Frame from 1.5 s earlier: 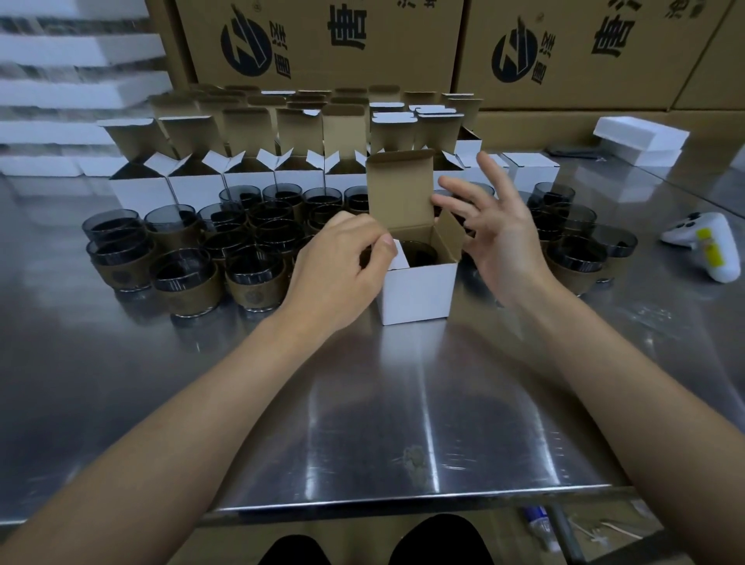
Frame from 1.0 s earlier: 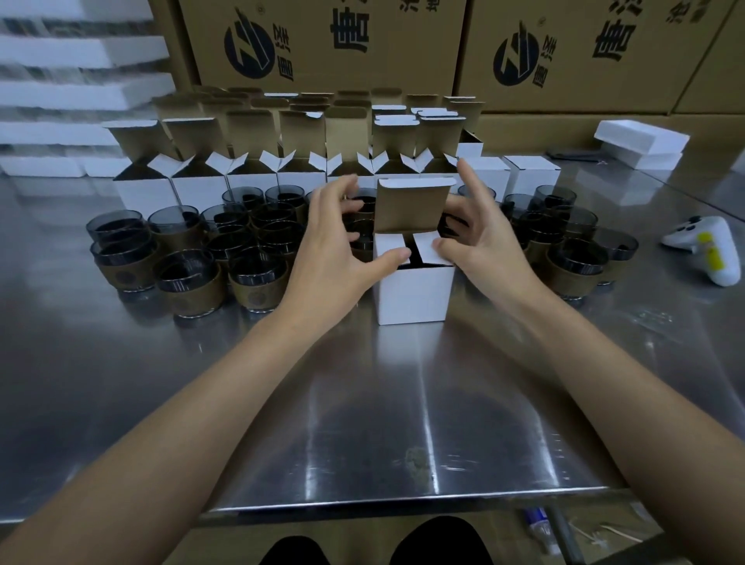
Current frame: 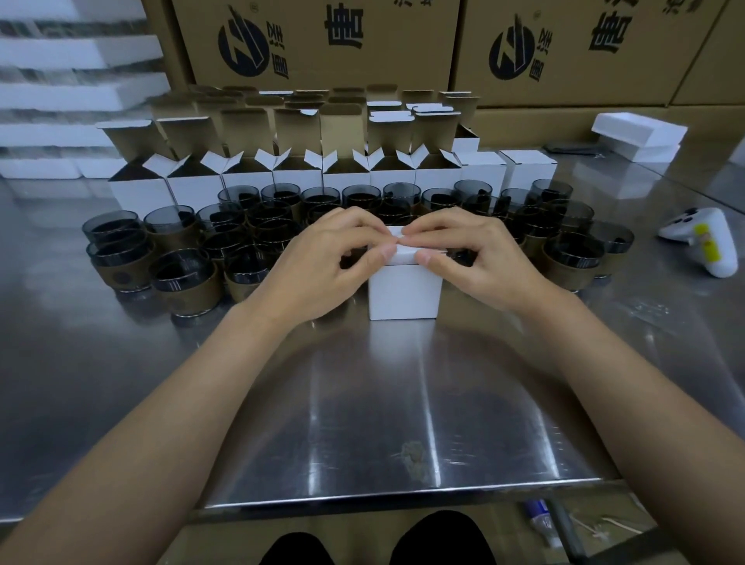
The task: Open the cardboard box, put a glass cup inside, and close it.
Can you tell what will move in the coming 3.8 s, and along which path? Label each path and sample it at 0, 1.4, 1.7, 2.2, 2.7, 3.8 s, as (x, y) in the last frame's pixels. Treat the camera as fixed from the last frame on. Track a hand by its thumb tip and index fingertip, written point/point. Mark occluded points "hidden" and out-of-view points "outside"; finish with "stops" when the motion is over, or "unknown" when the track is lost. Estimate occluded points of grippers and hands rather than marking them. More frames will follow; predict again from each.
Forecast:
white cardboard box: (405, 277) (491, 94) (474, 107) (467, 141) (472, 146) (472, 146)
white cardboard box: (464, 142) (464, 142) (464, 142) (464, 142) (464, 142) (470, 52)
left hand: (389, 241)/(393, 244) (450, 248)/(461, 233) (454, 247)/(466, 231) (452, 245)/(465, 235) (452, 245)/(464, 241) (438, 242)/(450, 237)
right hand: (416, 247)/(400, 234) (498, 129)/(495, 68) (481, 134)/(474, 92) (472, 146)/(466, 134) (485, 123)/(473, 115) (514, 39)/outside

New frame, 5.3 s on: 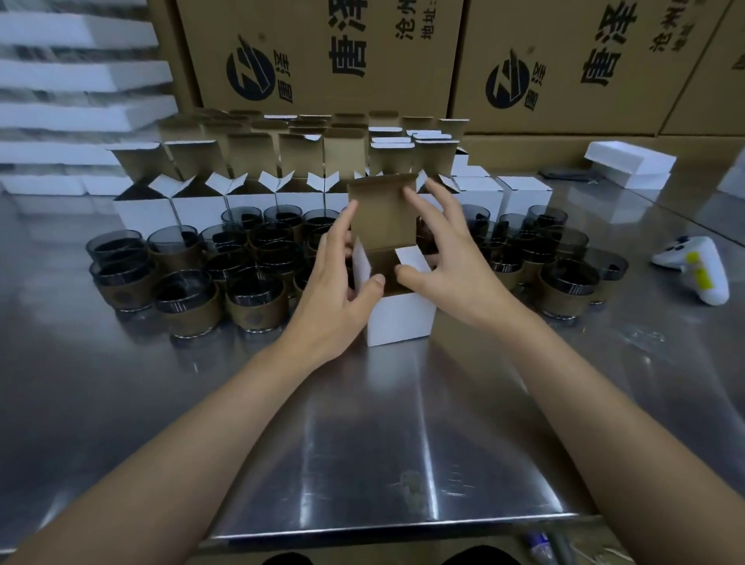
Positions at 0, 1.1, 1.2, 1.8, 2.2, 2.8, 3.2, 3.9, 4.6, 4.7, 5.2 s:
smoked glass cup with brown sleeve: hidden (486, 266) (482, 267) (473, 194) (404, 218) (388, 271) (390, 276) (390, 276) hidden hidden hidden
left hand: (379, 274)/(351, 198) (361, 268)/(360, 216) (360, 267)/(355, 214) (363, 268)/(368, 237) (366, 270)/(354, 210) (369, 270)/(349, 210) (370, 268)/(349, 209) (364, 253)/(362, 212) (357, 266)/(351, 213) (351, 261)/(376, 240) (389, 284)/(380, 257)
right hand: (398, 263)/(400, 191) (472, 247)/(466, 241) (458, 257)/(459, 243) (497, 195)/(501, 157) (440, 216)/(436, 185) (405, 277)/(389, 261) (419, 252)/(386, 239) (413, 263)/(404, 241) (412, 265)/(406, 222) (412, 265)/(408, 222) (413, 260)/(398, 254)

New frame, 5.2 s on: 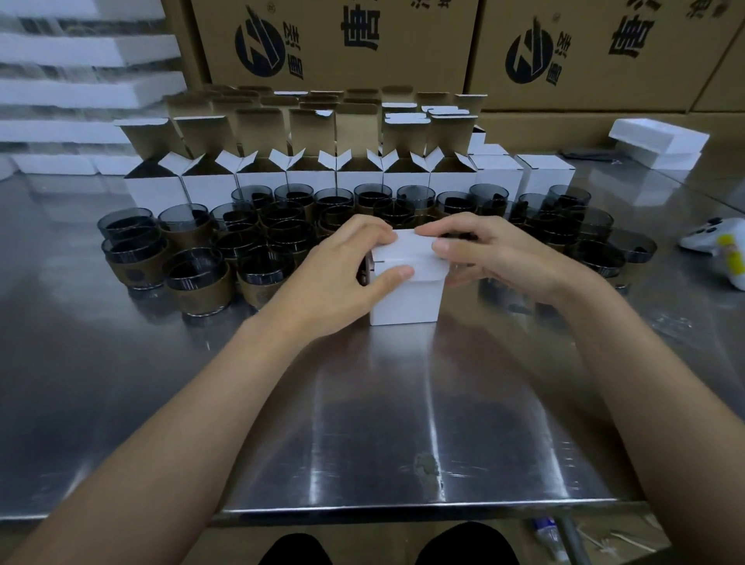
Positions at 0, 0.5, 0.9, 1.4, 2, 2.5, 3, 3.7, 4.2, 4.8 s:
white cardboard box: (407, 280) (404, 280) (404, 271) (401, 269) (416, 236) (524, 48) (484, 99) (480, 132) stops
white cardboard box: (475, 133) (475, 133) (475, 133) (475, 133) (475, 133) (475, 133) (475, 133) (475, 133) (464, 114) (488, 55)
left hand: (404, 263)/(394, 236) (397, 249)/(398, 226) (390, 247)/(391, 225) (379, 245)/(393, 225) (383, 243)/(383, 195) (474, 260)/(490, 255) (479, 247)/(488, 251) (483, 244)/(485, 254) (496, 249)/(494, 256) (481, 243)/(480, 257)
right hand: (430, 238)/(413, 233) (424, 244)/(411, 230) (420, 249)/(416, 228) (414, 257)/(397, 235) (431, 274)/(427, 232) (532, 90)/(553, 22) (488, 136)/(500, 90) (489, 118)/(479, 126) (463, 114)/(461, 102) (528, 22)/outside

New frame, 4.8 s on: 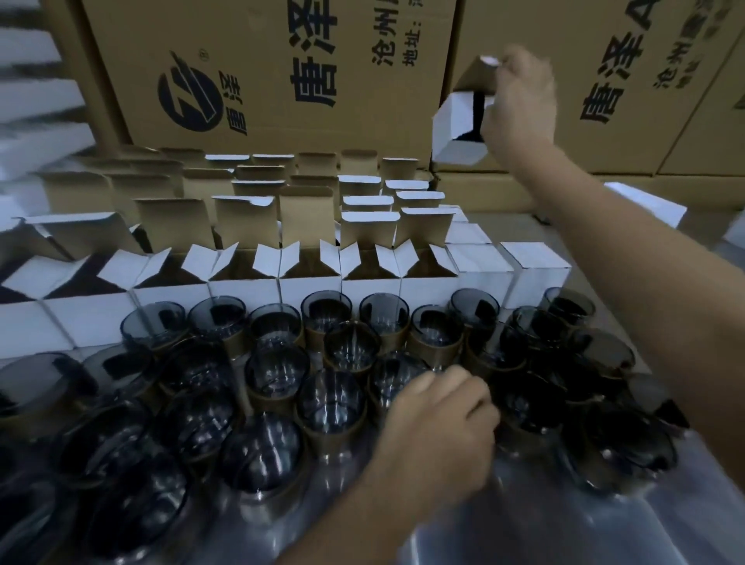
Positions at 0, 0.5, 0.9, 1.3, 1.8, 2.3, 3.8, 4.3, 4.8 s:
white cardboard box: (462, 125) (478, 364) (394, 536) (368, 538) (363, 512) (374, 501) (369, 522) (373, 522) (371, 530)
smoked glass cup with brown sleeve: (527, 414) (527, 414) (527, 414) (527, 414) (527, 414) (527, 414) (514, 437) (435, 412) (361, 483)
left hand: (479, 416)/(478, 433) (447, 500)/(448, 524) (295, 512)/(313, 482) (354, 521)/(358, 459) (279, 476)/(282, 390) (324, 486)/(285, 404) (310, 481)/(290, 399) stops
right hand: (512, 101)/(505, 71) (658, 122)/(572, 90) (439, 365)/(378, 355) (350, 450)/(351, 387) (441, 405)/(389, 393) (425, 407)/(457, 470) (479, 458)/(466, 435) (489, 426)/(470, 394) (388, 495)/(366, 487)

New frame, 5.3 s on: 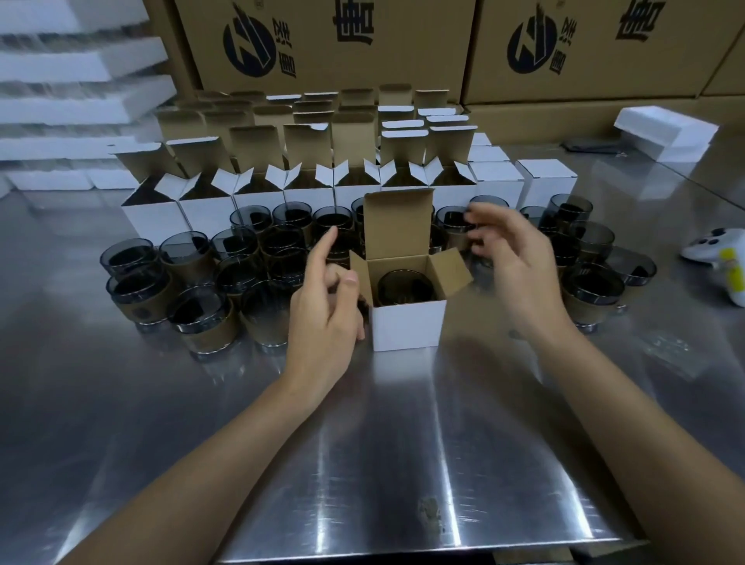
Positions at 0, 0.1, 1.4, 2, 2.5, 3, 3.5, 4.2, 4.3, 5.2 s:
white cardboard box: (406, 303) (406, 303) (406, 304) (404, 304) (404, 302) (472, 225) (526, 92) (518, 145) stops
left hand: (344, 270)/(332, 223) (337, 266)/(327, 222) (350, 271)/(359, 297) (386, 287)/(390, 271) (390, 293)/(396, 287) (424, 303)/(435, 279) (518, 246)/(521, 259) (520, 235)/(523, 248) (521, 235)/(522, 249) (517, 238)/(517, 251)
right hand: (489, 234)/(467, 206) (476, 260)/(460, 228) (445, 270)/(418, 271) (423, 285)/(406, 258) (422, 290)/(405, 282) (480, 246)/(497, 191) (520, 119)/(546, 64) (538, 153)/(528, 142) (545, 147)/(526, 146) (535, 153)/(525, 146)

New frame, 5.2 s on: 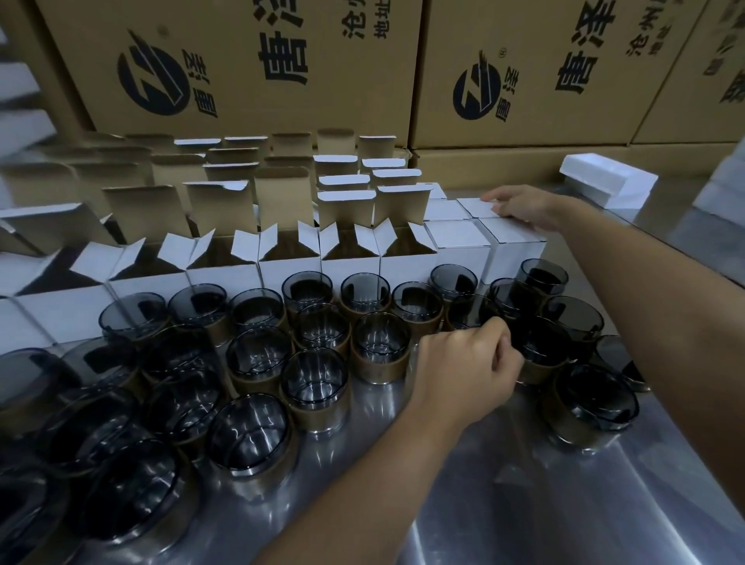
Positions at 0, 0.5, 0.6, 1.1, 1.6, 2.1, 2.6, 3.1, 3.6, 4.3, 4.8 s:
white cardboard box: (480, 209) (505, 224) stops
white cardboard box: (406, 249) (406, 249) (406, 249) (407, 242) (415, 193) (429, 444) (398, 493) (400, 467) (398, 451) (398, 459) (401, 456)
smoked glass cup with brown sleeve: (541, 352) (541, 352) (541, 352) (541, 352) (541, 352) (541, 352) (541, 352) (541, 352) (541, 352) (526, 352) (517, 324)
left hand: (498, 336)/(498, 348) (472, 343)/(471, 354) (448, 360)/(450, 373) (406, 429)/(408, 433) (398, 423)/(403, 424) (355, 437)/(351, 453) (389, 437)/(340, 439) (347, 409)/(342, 355) (354, 413)/(313, 457) (358, 413)/(310, 408) (357, 412)/(314, 410)
right hand: (495, 208)/(482, 199) (440, 220)/(430, 201) (432, 239)/(422, 221) (429, 201)/(441, 172) (466, 132)/(466, 117) (457, 307)/(456, 276) (412, 354)/(395, 354) (432, 368)/(391, 332) (429, 363)/(401, 328) (526, 345)/(515, 358) (545, 302)/(527, 286)

